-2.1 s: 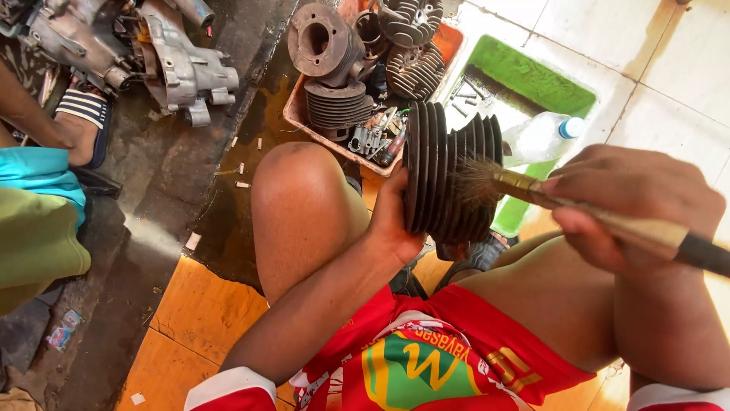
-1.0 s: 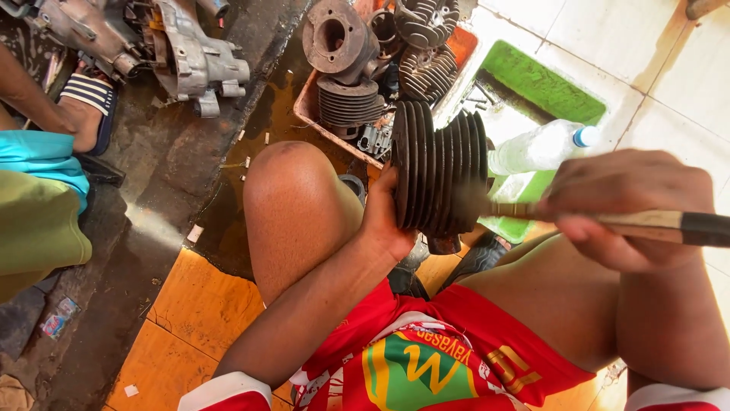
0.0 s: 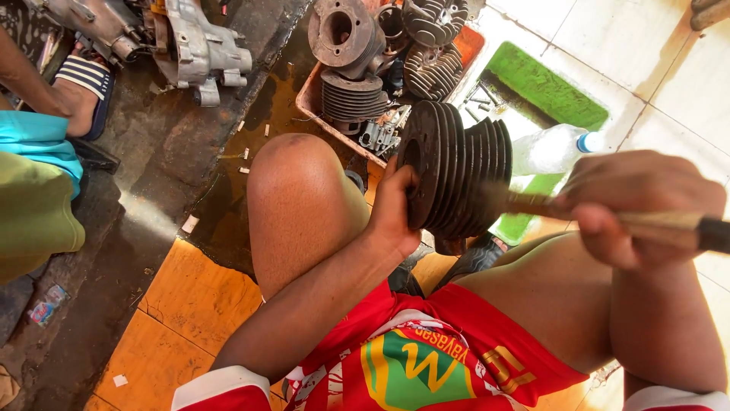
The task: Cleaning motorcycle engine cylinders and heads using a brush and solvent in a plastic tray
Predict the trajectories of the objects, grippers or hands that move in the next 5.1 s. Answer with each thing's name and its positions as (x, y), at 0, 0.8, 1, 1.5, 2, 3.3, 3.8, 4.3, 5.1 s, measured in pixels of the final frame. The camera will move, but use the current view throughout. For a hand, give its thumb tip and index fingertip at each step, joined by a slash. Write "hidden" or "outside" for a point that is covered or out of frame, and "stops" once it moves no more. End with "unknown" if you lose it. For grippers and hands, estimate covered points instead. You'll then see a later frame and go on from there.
wooden paintbrush with black tip: (616, 219) (581, 190) (599, 205) (582, 193) (597, 208) (574, 182) (564, 201) (570, 169) (562, 199)
right hand: (577, 202)/(583, 200) (520, 169)/(538, 166) (527, 188)/(541, 190) (522, 173)/(528, 170) (536, 191)/(524, 202) (532, 166)/(526, 170) (516, 182)/(508, 190) (522, 159)/(528, 153) (514, 186)/(529, 187)

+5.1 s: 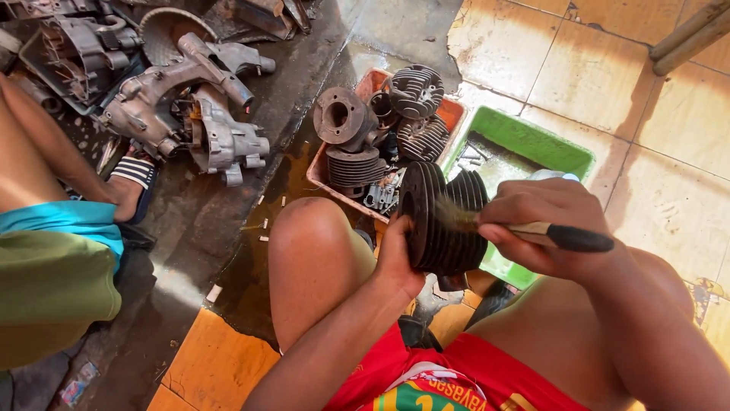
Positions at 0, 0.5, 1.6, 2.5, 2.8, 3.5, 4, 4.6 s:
dark finned engine cylinder: (443, 221) (441, 223) (445, 216) (439, 222) (438, 221) (433, 210) (447, 194) (447, 208)
wooden paintbrush with black tip: (522, 229) (545, 210) (540, 193) (492, 210) (498, 192) (492, 160) (523, 186) (514, 183)
left hand: (414, 226)/(419, 203) (414, 231)/(418, 208) (414, 227)/(415, 207) (414, 230)/(412, 204) (413, 229)/(406, 201) (412, 219)/(399, 196) (387, 184)/(399, 175) (389, 186)/(437, 177)
right hand: (483, 224)/(494, 223) (499, 207)/(505, 200) (492, 197)/(502, 192) (462, 212)/(474, 210) (469, 195)/(477, 193) (493, 155)/(477, 141) (489, 164)/(480, 160) (479, 174)/(468, 167)

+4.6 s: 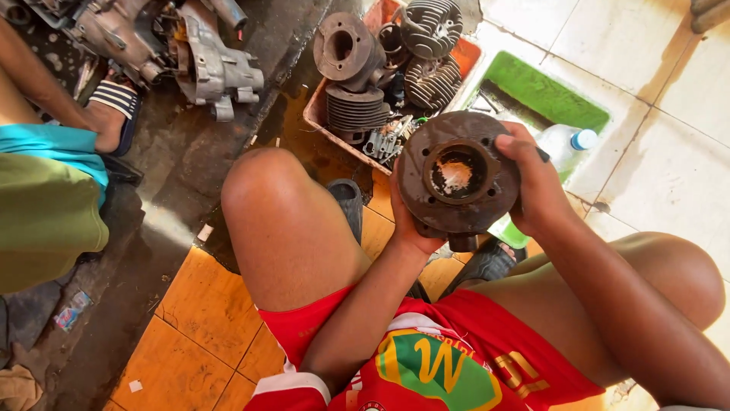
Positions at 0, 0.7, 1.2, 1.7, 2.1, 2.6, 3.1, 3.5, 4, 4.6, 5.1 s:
dark finned engine cylinder: (459, 175) (469, 231) (454, 238) (446, 230) (449, 234) (446, 229) (439, 226) (438, 223) (443, 227) (431, 225) (434, 224)
wooden paintbrush with black tip: (538, 152) (578, 145) (495, 232) (486, 209) (486, 194) (468, 215) (478, 194) (478, 189) (462, 213) (522, 205) (468, 209)
left hand: (397, 147)/(450, 139) (402, 206)/(448, 198) (400, 217)/(436, 209) (392, 218)/(427, 206) (393, 221)/(428, 209) (393, 217)/(428, 205) (391, 214)/(426, 201) stops
right hand: (500, 139)/(488, 130) (550, 135)/(553, 122) (460, 234)/(462, 222) (453, 207)/(458, 199) (458, 194)/(464, 187) (440, 220)/(439, 215) (448, 193)/(454, 187) (447, 194)/(452, 185) (428, 209)/(436, 211) (492, 206)/(497, 201) (444, 215)/(454, 212)

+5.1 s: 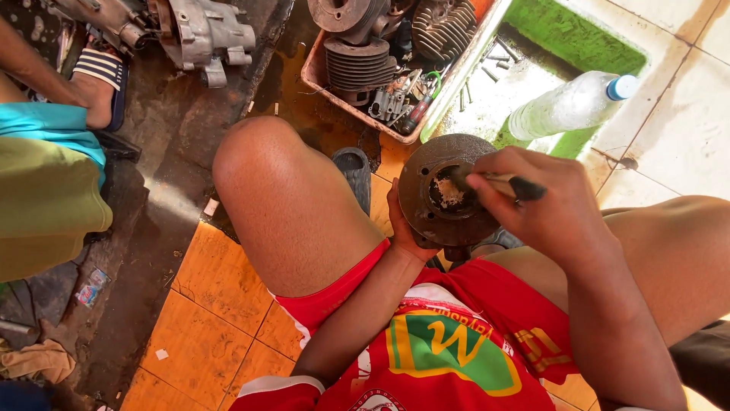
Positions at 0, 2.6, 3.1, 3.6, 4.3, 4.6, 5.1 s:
wooden paintbrush with black tip: (496, 182) (499, 293) (565, 266) (534, 282) (512, 264) (514, 266) (487, 197)
right hand: (467, 189)/(479, 185) (474, 274)/(474, 277) (551, 249)/(556, 250) (503, 253)/(505, 255) (490, 236)/(492, 242) (484, 236)/(491, 244) (444, 184)/(464, 206)

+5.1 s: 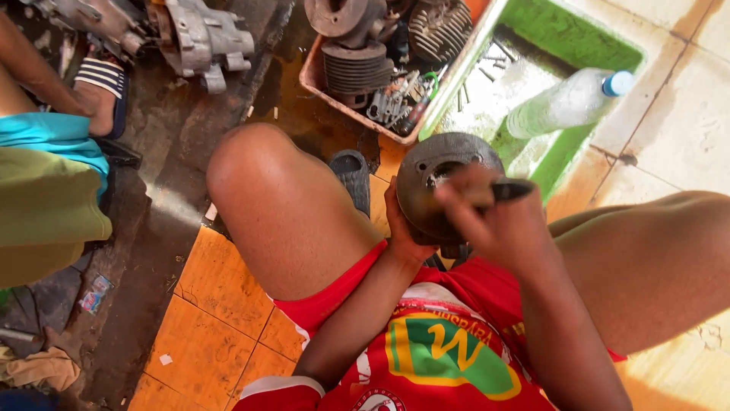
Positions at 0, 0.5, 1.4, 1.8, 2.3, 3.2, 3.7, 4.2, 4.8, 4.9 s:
wooden paintbrush with black tip: (479, 196) (496, 164) (492, 184) (497, 191) (516, 194) (590, 205) (588, 198) (587, 176) (608, 162) (601, 140)
right hand: (435, 185)/(457, 206) (453, 155)/(457, 161) (467, 184)/(479, 183) (476, 189)/(480, 189) (489, 195)/(495, 194) (555, 191)/(565, 197) (539, 190)/(550, 200) (555, 168)/(565, 169) (602, 147)/(600, 153) (588, 129)/(586, 122)

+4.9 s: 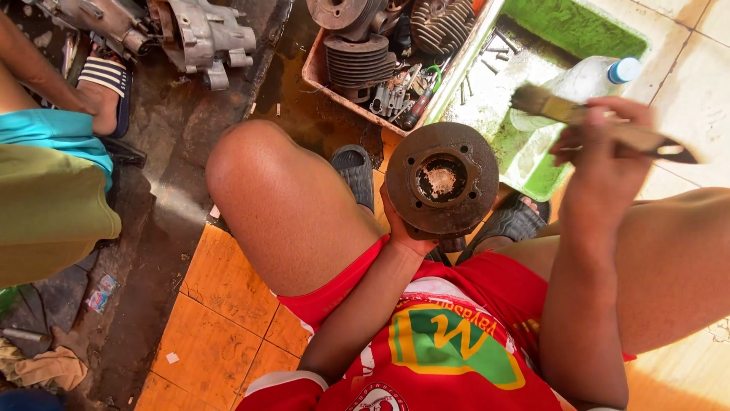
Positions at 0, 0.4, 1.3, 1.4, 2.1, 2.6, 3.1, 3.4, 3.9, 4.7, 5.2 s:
dark finned engine cylinder: (441, 179) (452, 176) (490, 91) (491, 94) (479, 114) (484, 109) (473, 117) (473, 114) (477, 108) (481, 111) (485, 107)
wooden paintbrush with black tip: (605, 126) (514, 162) (536, 91) (536, 93) (519, 122) (524, 115) (513, 113) (513, 110) (504, 118) hidden hidden
orange plastic tray of engine parts: (396, 43) (396, 43) (396, 43) (396, 43) (393, 57) (400, 52) (384, 66) (381, 66) (376, 74) stops
clear plastic bottle with blue cap: (573, 91) (573, 91) (573, 91) (573, 91) (573, 91) (573, 91) (573, 91) (573, 91) (573, 91) (579, 74) (603, 66)
left hand: (396, 169)/(439, 159) (395, 164)/(439, 157) (445, 80)/(449, 88) (447, 84)/(446, 88) (379, 117)/(380, 120) (388, 114)/(390, 117) (387, 137)/(389, 139) (403, 147)/(397, 146) (475, 136)/(471, 112) (473, 143)/(469, 118) (489, 138)/(477, 119)
right hand: (592, 114)/(589, 107) (479, 144)/(479, 129) (506, 90)/(533, 79) (506, 91)/(531, 79) (493, 115)/(501, 118) (497, 107)/(502, 114) (490, 118)/(498, 116) (481, 109)/(486, 111) (481, 110)/(500, 112) (530, 84)/(579, 80) (641, 55)/(644, 35)

